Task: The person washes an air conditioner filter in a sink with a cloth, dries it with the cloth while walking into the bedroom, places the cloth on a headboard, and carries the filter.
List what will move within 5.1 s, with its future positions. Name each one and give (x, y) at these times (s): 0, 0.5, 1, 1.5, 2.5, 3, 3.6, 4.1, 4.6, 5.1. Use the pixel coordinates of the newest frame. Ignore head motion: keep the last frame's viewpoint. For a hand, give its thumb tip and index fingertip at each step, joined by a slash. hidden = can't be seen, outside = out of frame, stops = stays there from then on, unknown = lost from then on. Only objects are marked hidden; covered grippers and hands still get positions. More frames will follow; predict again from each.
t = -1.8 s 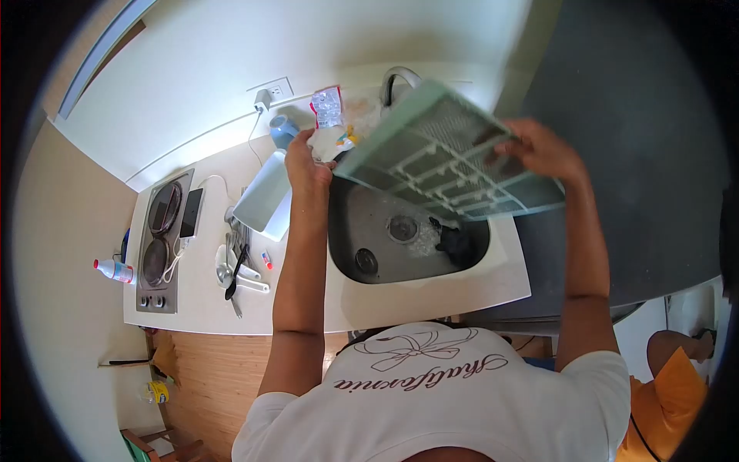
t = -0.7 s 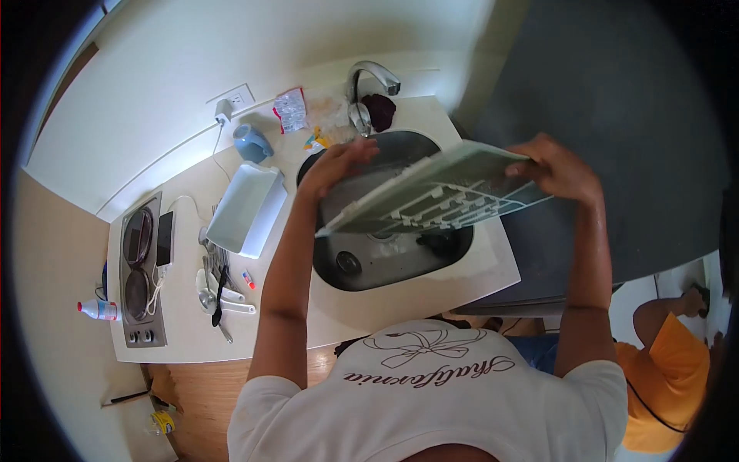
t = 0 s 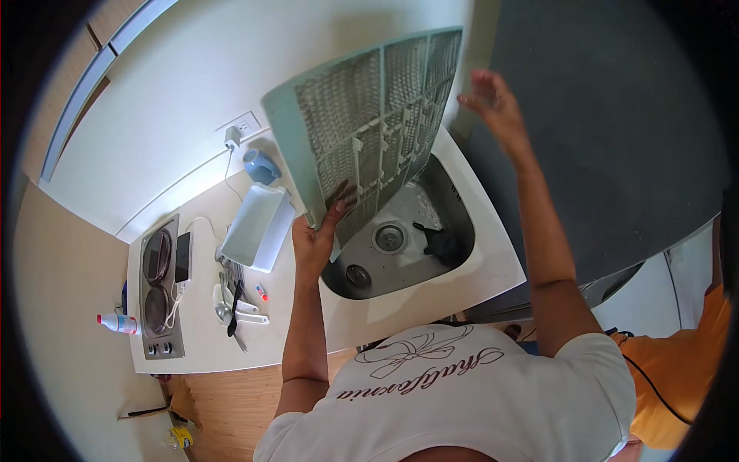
air conditioner mesh filter: (367, 136) (422, 111) (424, 87) (427, 74) (411, 63) (401, 66) stops
maroon cloth: (377, 128) (377, 128) (377, 128) (377, 128) (403, 138) (381, 179) (386, 186) (384, 193) (381, 197) (365, 212)
left hand: (339, 200)/(342, 191) (409, 175)/(400, 153) (402, 149)/(404, 123) (396, 126)/(392, 110) (407, 140)/(399, 131) (377, 183)/(369, 174) (378, 191)/(370, 181) (375, 197)/(368, 188) (371, 200)/(364, 192) (345, 211)/(343, 205)
right hand: (460, 95)/(473, 73) (409, 180)/(402, 175) (408, 153)/(400, 151) (429, 36)/(425, 11) (396, 21)/(392, 5) (388, 23)/outside (347, 32)/(343, 14) (344, 23)/(340, 14) (422, 7)/outside (445, 18)/(463, 17)

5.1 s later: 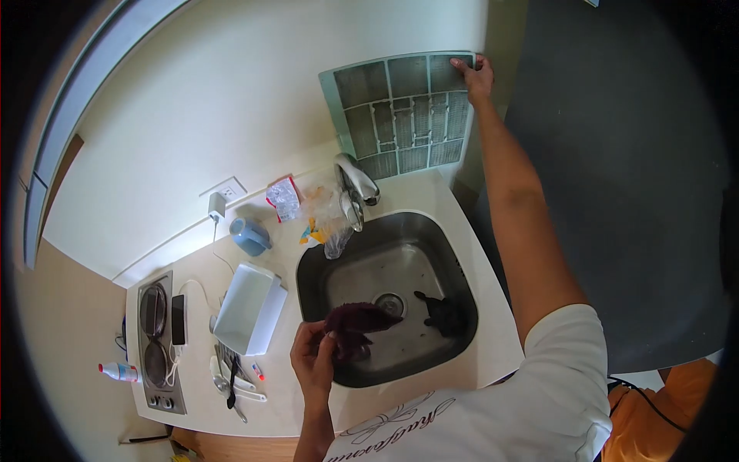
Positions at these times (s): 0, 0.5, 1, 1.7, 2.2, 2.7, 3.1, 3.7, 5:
air conditioner mesh filter: (403, 119) (401, 127) (402, 126) (386, 128) stops
dark gray and yellow cloth: (445, 315) (445, 315) (445, 315) (445, 315) (445, 315) (445, 315) (448, 319) (424, 295) (415, 304)
maroon cloth: (356, 328) (358, 327) (360, 330) (340, 347) (388, 279) (494, 295) (501, 349) (505, 352) (497, 352)
left hand: (332, 331)/(330, 325) (332, 331)/(330, 324) (334, 334)/(333, 328) (301, 331)/(308, 327) (351, 257)/(360, 249) (407, 270)/(406, 254) (446, 323)/(454, 310) (416, 294)/(408, 289) (426, 298)/(424, 296)
right hand: (450, 58)/(471, 55) (471, 52)/(473, 57) (488, 54)/(488, 62) (468, 57)/(468, 57) (453, 152)/(446, 140) (499, 282)/(496, 263) (484, 315)/(485, 295) (484, 312)/(493, 296) (402, 272)/(400, 278)

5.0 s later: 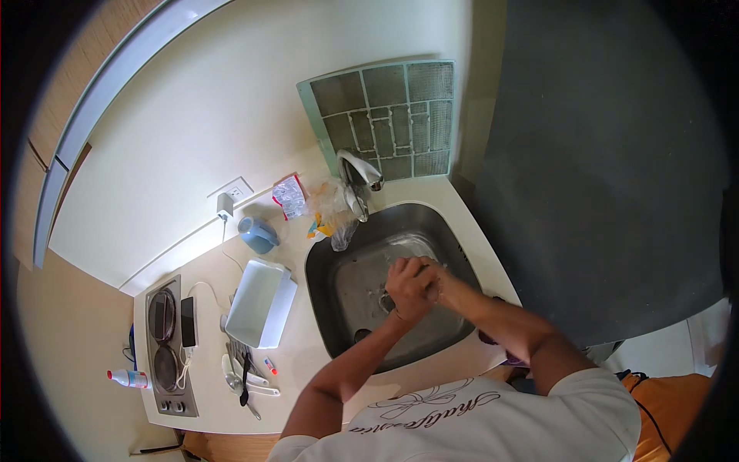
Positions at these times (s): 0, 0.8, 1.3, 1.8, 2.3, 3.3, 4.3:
dark gray and yellow cloth: (423, 285) (436, 260) (445, 150) (386, 70) (393, 80) (466, 123) (467, 84)
left hand: (433, 276)/(431, 274) (442, 274)/(430, 253) (423, 145)/(416, 135) (349, 76)/(351, 70) (360, 80)/(359, 76) stops
right hand: (408, 256)/(407, 262) (419, 224)/(415, 239) (436, 145)/(445, 118) (360, 87)/(359, 64) (404, 86)/(395, 67) (466, 123)/(465, 117) (473, 66)/(464, 86)

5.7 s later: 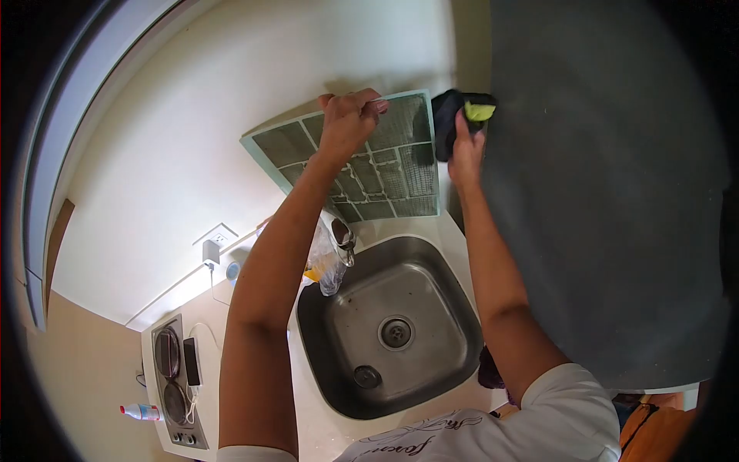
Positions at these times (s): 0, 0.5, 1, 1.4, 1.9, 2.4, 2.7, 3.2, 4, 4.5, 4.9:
air conditioner mesh filter: (361, 165) (366, 168) (343, 143) (354, 149) (333, 239) (314, 248) (317, 239) (283, 281) (304, 325) (277, 351) (172, 455)
dark gray and yellow cloth: (458, 119) (437, 127) (438, 199) (446, 207) (487, 198) (513, 219) (528, 281) (549, 241) (376, 218) (419, 289) outside
left hand: (383, 97)/(380, 102) (392, 102)/(386, 100) (323, 54)/(327, 51) (248, 105)/(265, 97) (213, 289)/(200, 266) (293, 334)/(268, 291) (302, 344)/(270, 297) (305, 380)/(243, 317) (338, 411)/(275, 347) (308, 448)/(246, 416) outside
right hand: (459, 109)/(454, 106) (420, 125)/(426, 117) (428, 193)/(435, 177) (485, 176)/(467, 168) (469, 201)/(462, 193) (486, 207)/(494, 196) (469, 279)/(514, 252) (580, 206)/(560, 192) (376, 192)/(372, 170) (437, 285)/(401, 274) outside

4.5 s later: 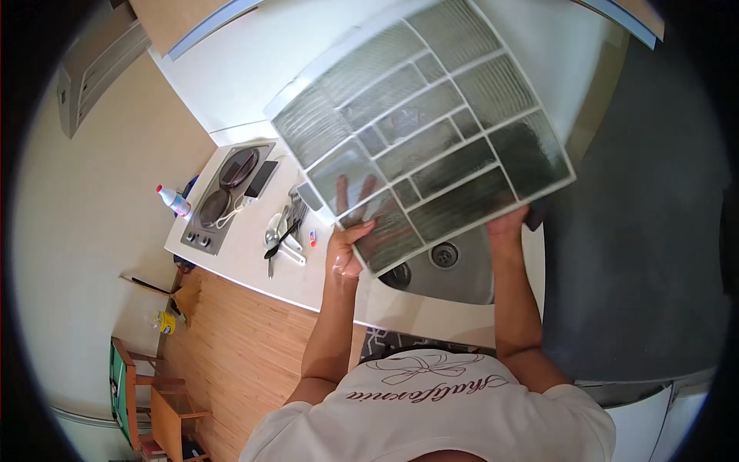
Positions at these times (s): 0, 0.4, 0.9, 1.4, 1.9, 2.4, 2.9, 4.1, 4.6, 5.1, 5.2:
air conditioner mesh filter: (418, 133) (239, 168) (141, 268) (133, 262) (151, 259) (168, 268) (189, 298) (149, 284) (124, 292) (127, 294) (132, 298)
dark gray and yellow cloth: (514, 176) (330, 272) (222, 320) (216, 279) (280, 209) (306, 228) (240, 262) (113, 284) (142, 224) (108, 279) (110, 284)
left hand: (369, 226)/(336, 178) (235, 267)/(224, 244) (185, 330)/(156, 302) (180, 346)/(148, 311) (184, 345)/(171, 318) (180, 353)/(167, 329) (171, 348)/(174, 336) (140, 318)/(136, 309) (125, 331)/(113, 321) (113, 302)/(117, 307) (105, 304)/(111, 311)
right hand: (526, 180)/(508, 159) (294, 257)/(286, 239) (216, 302)/(214, 293) (205, 256)/(207, 242) (273, 189)/(270, 179) (307, 214)/(302, 199) (230, 239)/(233, 233) (121, 310)/(110, 302) (137, 221)/(136, 210) (104, 280)/(93, 274) (106, 281)/(97, 276)

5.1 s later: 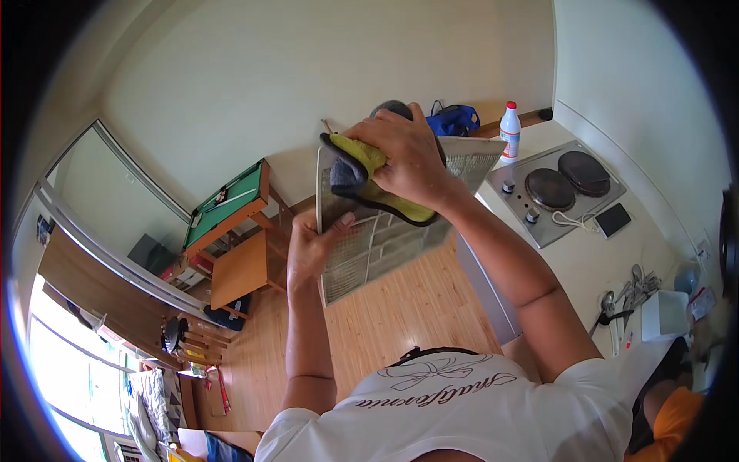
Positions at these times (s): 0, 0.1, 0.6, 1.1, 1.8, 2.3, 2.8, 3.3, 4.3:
air conditioner mesh filter: (393, 219) (394, 232) (356, 230) (368, 233) (380, 232) (382, 231) (360, 192) (415, 198) (337, 80)
dark gray and yellow cloth: (379, 171) (371, 179) (459, 175) (494, 173) (486, 193) (481, 198) (501, 158) (345, 159) (411, 233)
left hand: (349, 207)/(350, 219) (326, 194)/(328, 210) (262, 198)/(278, 197) (263, 193)/(280, 190) (291, 188)/(301, 186) (290, 180)/(300, 180) (281, 183)/(295, 161) (311, 175)/(337, 161) (271, 160)/(273, 139)
right hand: (364, 163)/(350, 134) (363, 164)/(352, 142) (460, 155)/(440, 133) (486, 152)/(480, 132) (483, 150)/(463, 142) (471, 162)/(468, 163) (473, 171)/(476, 158) (340, 184)/(322, 164) (430, 221)/(410, 210)

